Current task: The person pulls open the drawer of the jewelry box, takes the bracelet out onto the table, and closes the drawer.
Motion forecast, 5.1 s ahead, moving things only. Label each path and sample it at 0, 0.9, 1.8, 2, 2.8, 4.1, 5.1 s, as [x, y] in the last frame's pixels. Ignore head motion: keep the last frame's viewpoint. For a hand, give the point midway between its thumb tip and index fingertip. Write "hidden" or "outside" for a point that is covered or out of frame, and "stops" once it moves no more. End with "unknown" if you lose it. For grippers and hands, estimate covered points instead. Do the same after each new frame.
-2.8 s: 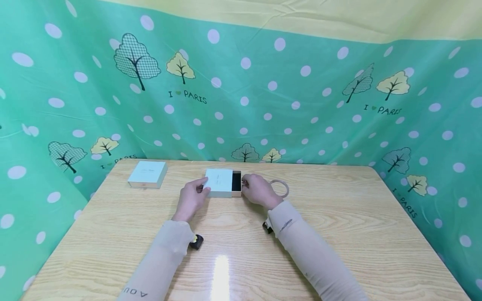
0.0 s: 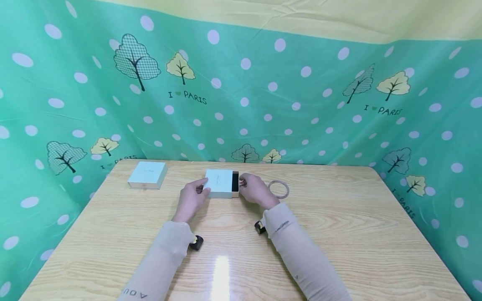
right hand: [237, 183] [236, 183] [234, 184] [234, 184] [230, 185] [232, 181] [224, 174]

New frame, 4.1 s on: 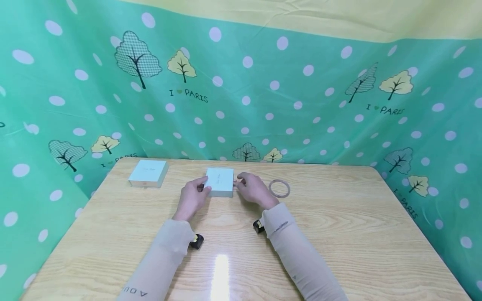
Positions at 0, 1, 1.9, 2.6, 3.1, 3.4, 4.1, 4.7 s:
right hand: [233, 180] [225, 173] [229, 175] [231, 179] stops

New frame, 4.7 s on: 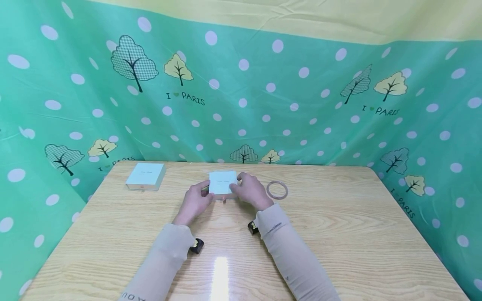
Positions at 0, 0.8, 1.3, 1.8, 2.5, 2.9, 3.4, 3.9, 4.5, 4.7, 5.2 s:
left hand: [208, 187] [210, 187] [210, 187] [210, 187] [209, 186] [204, 187] [190, 188] [174, 184] [156, 178] [149, 176] [140, 170]
right hand: [231, 182] [231, 182] [232, 183] [231, 183] [233, 179] [229, 177] [214, 177] [196, 179] [182, 180] [178, 181] [163, 186]

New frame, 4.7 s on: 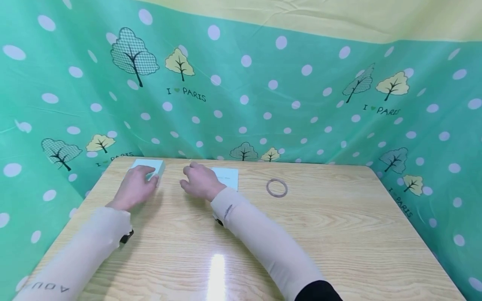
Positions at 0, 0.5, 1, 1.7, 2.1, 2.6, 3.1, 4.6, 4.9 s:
light blue jewelry box: [147, 168] [147, 168] [149, 171] [150, 171] [149, 171] [150, 172] [151, 173] [161, 177] [163, 178]
left hand: [149, 173] [139, 166] [136, 164] [134, 167] [135, 167] [136, 169] [138, 172] [146, 175] [147, 175]
right hand: [178, 178] [163, 183] [148, 190] [144, 193] [145, 192] [147, 192] [149, 192] [158, 197] [159, 198]

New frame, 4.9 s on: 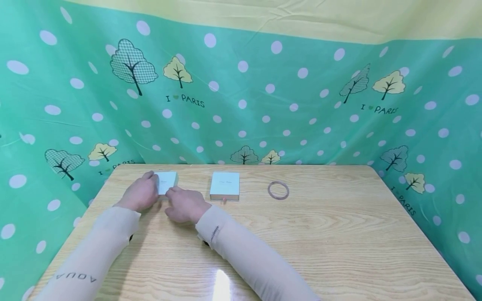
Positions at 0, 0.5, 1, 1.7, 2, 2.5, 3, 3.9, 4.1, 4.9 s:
light blue jewelry box: [163, 183] [166, 184] [169, 185] [172, 187] [174, 187] [176, 188] [178, 189] [180, 190] stops
left hand: [149, 182] [152, 183] [155, 184] [158, 186] [160, 187] [162, 188] [164, 189] [167, 190] stops
right hand: [161, 204] [163, 205] [165, 206] [170, 209] [171, 210] [173, 210] [175, 210] [178, 213] stops

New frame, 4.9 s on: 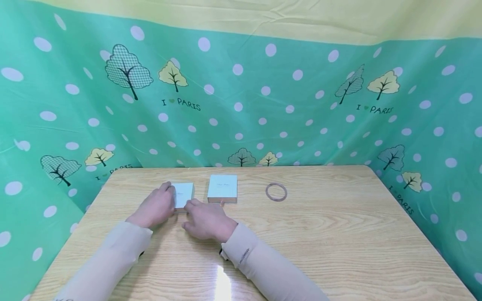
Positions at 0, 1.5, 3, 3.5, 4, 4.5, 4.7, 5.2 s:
left hand: [167, 196] [168, 196] [169, 196] [170, 197] [170, 199] [171, 202] [171, 204] [173, 206]
right hand: [179, 218] [180, 218] [183, 218] [183, 220] [185, 220] [186, 220] [186, 219] [189, 216]

